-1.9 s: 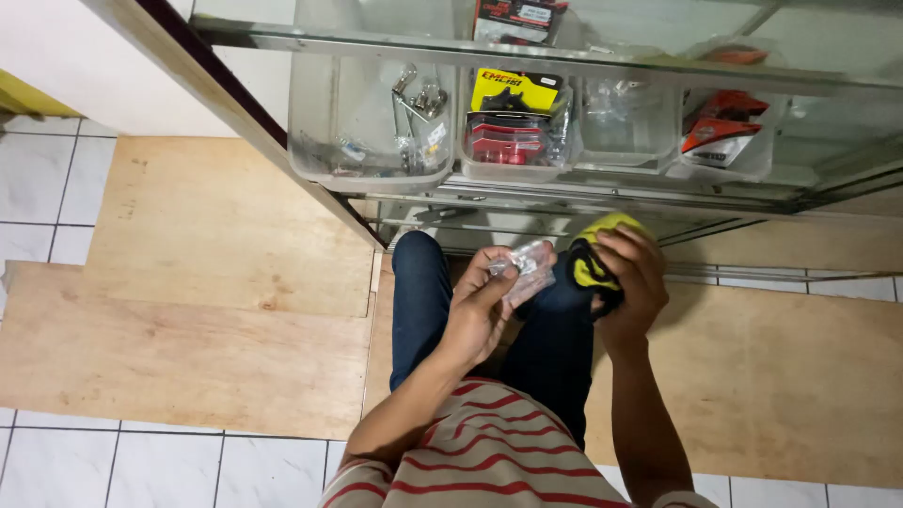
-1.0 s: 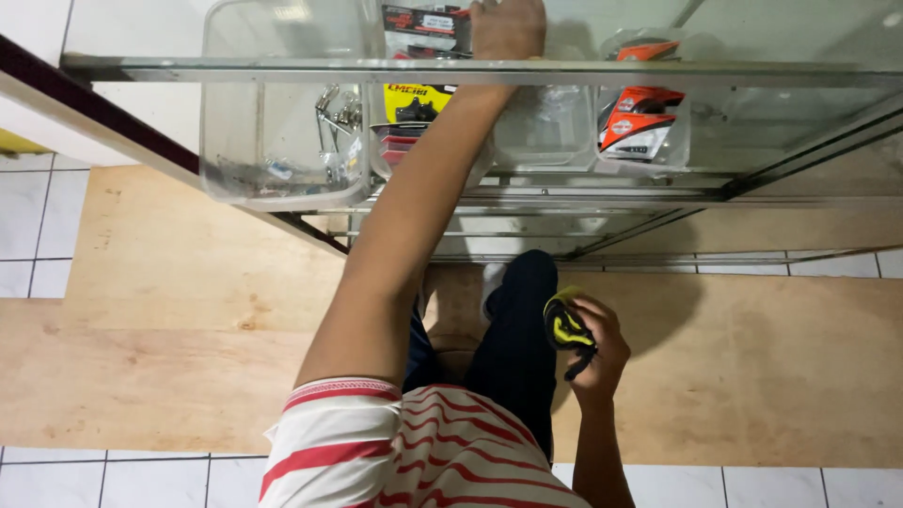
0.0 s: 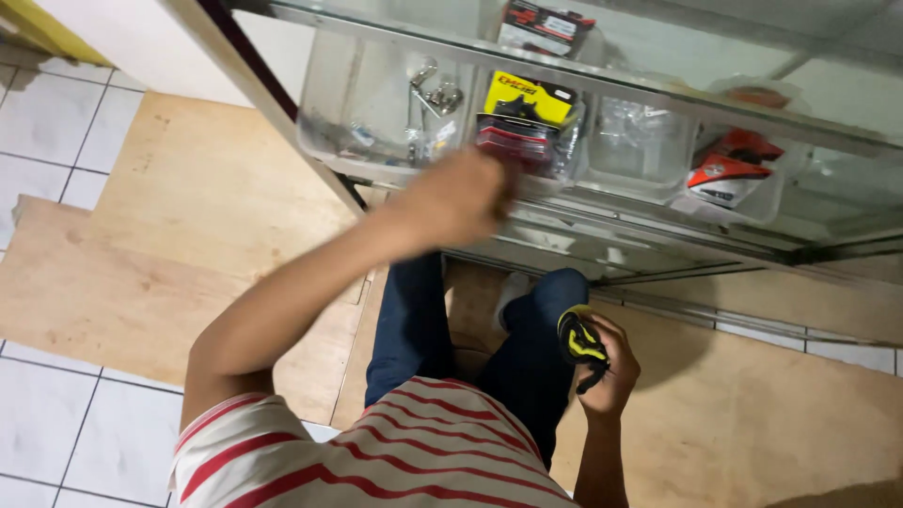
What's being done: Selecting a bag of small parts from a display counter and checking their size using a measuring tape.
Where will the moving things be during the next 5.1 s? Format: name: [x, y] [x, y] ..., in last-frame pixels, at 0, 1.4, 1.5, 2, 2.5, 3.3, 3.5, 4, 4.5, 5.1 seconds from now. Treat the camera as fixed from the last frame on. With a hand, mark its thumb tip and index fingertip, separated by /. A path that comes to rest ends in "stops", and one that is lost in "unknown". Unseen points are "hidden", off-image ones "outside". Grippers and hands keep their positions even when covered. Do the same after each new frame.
yellow and black folded cloth: [581, 343] [569, 340] [564, 331] [544, 287] [543, 294] [567, 269] [511, 306] [530, 311] [566, 283] [546, 295]
small clear bag of blue and silver parts: hidden [432, 203] [463, 244] [492, 291] [500, 291] [505, 294] [505, 290] [507, 279] [505, 285] [500, 288]
left hand: [491, 213]/[489, 206] [416, 202]/[433, 180] [445, 241]/[461, 218] [485, 303]/[496, 270] [479, 305]/[503, 284] [479, 297]/[506, 275] [476, 287]/[506, 264] [480, 288]/[509, 263] [477, 289]/[506, 264] [474, 294]/[501, 269]
right hand: [588, 339]/[591, 320] [571, 336]/[573, 320] [569, 336]/[572, 310] [528, 299]/[538, 283] [509, 333]/[519, 308] [551, 300]/[558, 264] [502, 342]/[484, 323] [532, 341]/[519, 324] [543, 311]/[537, 291] [528, 326]/[522, 319]

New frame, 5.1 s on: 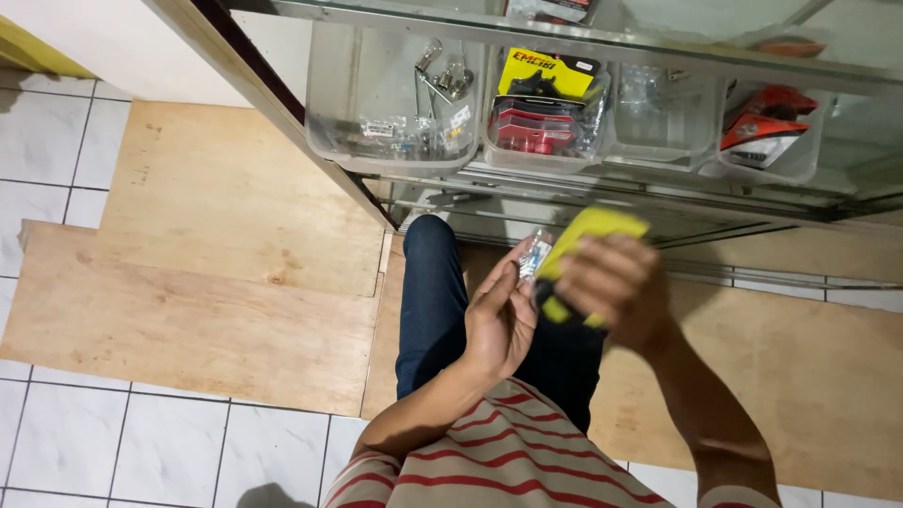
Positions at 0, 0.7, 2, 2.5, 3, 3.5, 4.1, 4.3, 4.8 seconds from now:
yellow and black folded cloth: [586, 258] [567, 273] [624, 215] [569, 261] [557, 273] [610, 237] [609, 237] [550, 274] [594, 249]
small clear bag of blue and silver parts: [533, 257] [536, 255] [550, 272] [541, 260] [531, 247] [529, 253] [533, 257] [528, 244] [528, 258]
left hand: [508, 266]/[532, 237] [510, 266]/[535, 239] [517, 273]/[546, 250] [512, 269]/[541, 241] [509, 261]/[536, 232] stops
right hand: [569, 292]/[562, 285] [549, 310]/[538, 299] [600, 249]/[598, 231] [543, 298]/[534, 291] [557, 310]/[541, 300] [591, 268]/[601, 246] [588, 280]/[606, 244] [543, 309]/[526, 303] [578, 283]/[577, 271]

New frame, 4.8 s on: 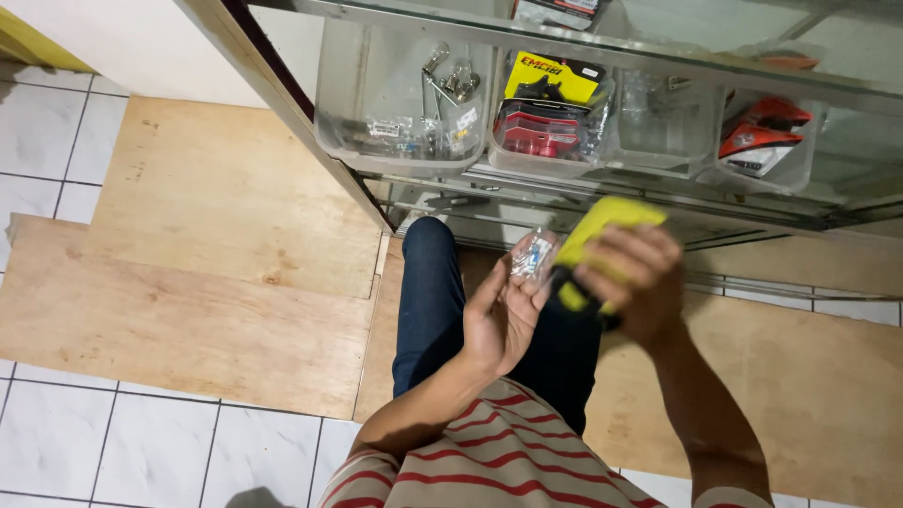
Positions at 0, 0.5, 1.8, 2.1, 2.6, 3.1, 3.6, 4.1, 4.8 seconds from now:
yellow and black folded cloth: [598, 250] [615, 212] [627, 235] [568, 252] [553, 283] [603, 232] [608, 218] [621, 222] [600, 322]
small clear bag of blue and silver parts: [532, 257] [545, 264] [532, 258] [528, 250] [523, 255] [523, 257] [546, 268] [544, 277] [567, 283]
left hand: [501, 262]/[534, 234] [500, 265]/[543, 240] [510, 265]/[529, 233] [498, 265]/[530, 238] [487, 261]/[531, 232] [484, 265]/[520, 234] [507, 279]/[540, 248] [537, 298]/[546, 253] [559, 298]/[554, 256]
right hand: [582, 282]/[581, 270] [592, 238]/[597, 208] [613, 279]/[615, 233] [554, 295]/[545, 273] [541, 319]/[541, 306] [579, 266]/[589, 229] [585, 275]/[588, 233] [586, 253]/[590, 222] [631, 332]/[585, 286]

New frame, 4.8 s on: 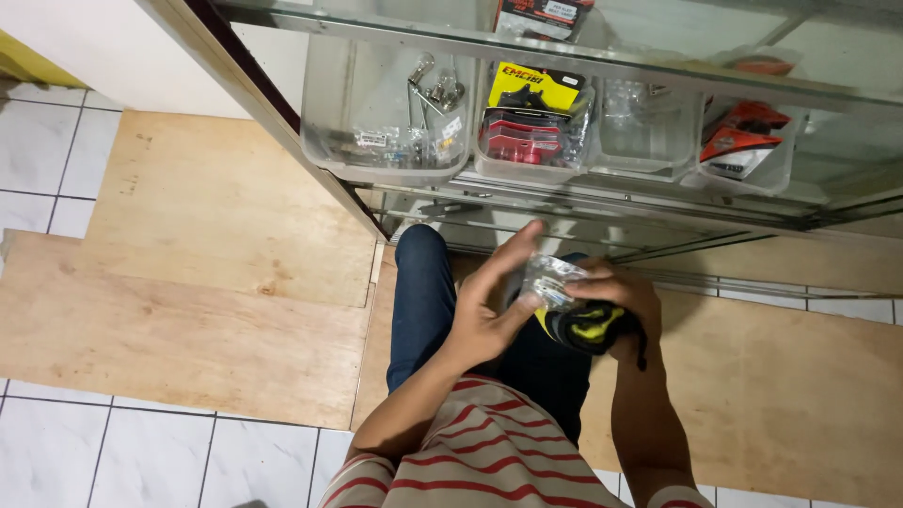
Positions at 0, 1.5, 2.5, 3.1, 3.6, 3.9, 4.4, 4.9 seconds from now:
yellow and black folded cloth: [586, 320] [598, 222] [561, 245] [558, 248] [554, 260] [616, 261] [616, 309] [616, 311]
small clear bag of blue and silver parts: [552, 282] [540, 266] [518, 264] [512, 265] [513, 263] [552, 258] hidden hidden
left hand: [545, 297]/[537, 255] [514, 254]/[544, 238] [505, 251]/[536, 230] [499, 253]/[533, 236] [499, 263]/[526, 251] [544, 254]/[549, 245] [657, 81]/[667, 61] [656, 30]/[655, 19]
right hand: [616, 329]/[571, 285] [589, 244]/[580, 229] [555, 270]/[551, 264] [548, 274]/[547, 265] [545, 290]/[544, 283] [607, 279]/[617, 255] [624, 327]/[622, 297] [620, 324]/[617, 294]

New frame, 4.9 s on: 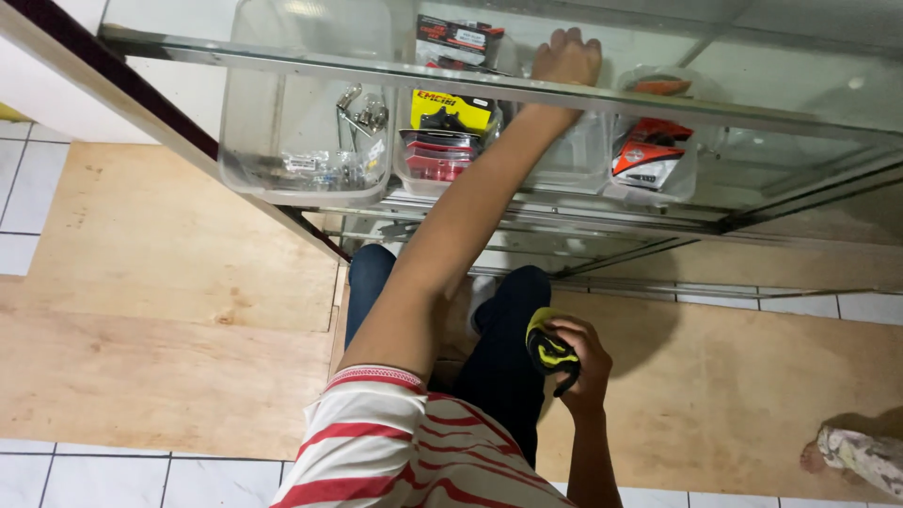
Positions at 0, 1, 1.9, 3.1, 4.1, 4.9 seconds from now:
yellow and black folded cloth: [550, 347] [494, 349] [503, 350] [465, 320] [490, 309] [493, 281]
small clear parts bag with barcode label: [299, 162] hidden [340, 249] [442, 295] [453, 300] [471, 319]
left hand: [584, 65]/[583, 54] [324, 174]/[333, 128] [323, 237]/[341, 222] [419, 303]/[450, 278] [421, 299]/[450, 266] [442, 306]/[477, 294]
right hand: [551, 362]/[553, 329] [491, 353]/[496, 328] [498, 355]/[504, 328] [461, 348]/[455, 343] [479, 349]/[484, 326] [479, 317]/[482, 291]

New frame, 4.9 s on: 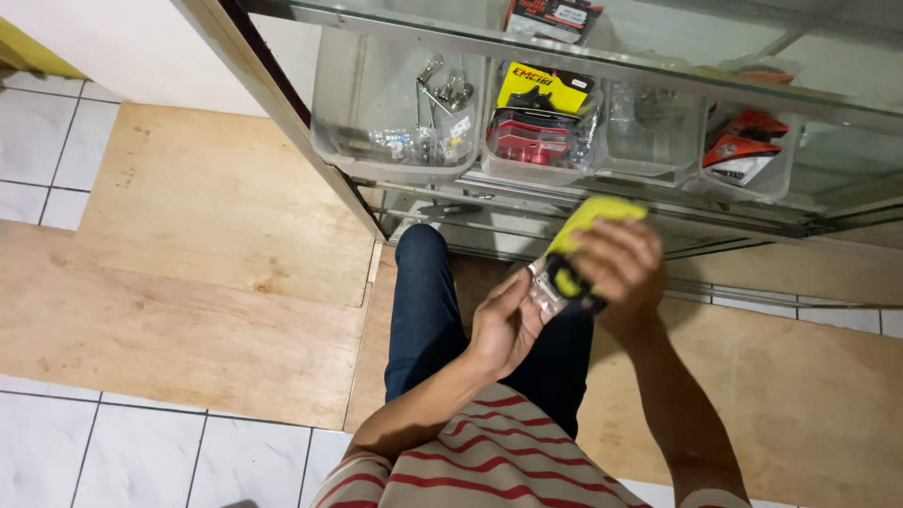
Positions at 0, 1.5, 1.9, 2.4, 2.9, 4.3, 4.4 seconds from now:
yellow and black folded cloth: [586, 246] [553, 274] [614, 223] [623, 231] [629, 224] [606, 218] [627, 215]
small clear parts bag with barcode label: [546, 286] [532, 237] [545, 250] [541, 252] stops
left hand: [521, 271]/[555, 261] [510, 248]/[547, 234] [514, 241]/[549, 220] [507, 244]/[543, 220] stops
right hand: [568, 281]/[571, 256] [545, 309]/[532, 293] [591, 265]/[604, 225] [600, 272]/[613, 238] [611, 255]/[622, 219] [596, 236]/[593, 218] [608, 241]/[619, 204]

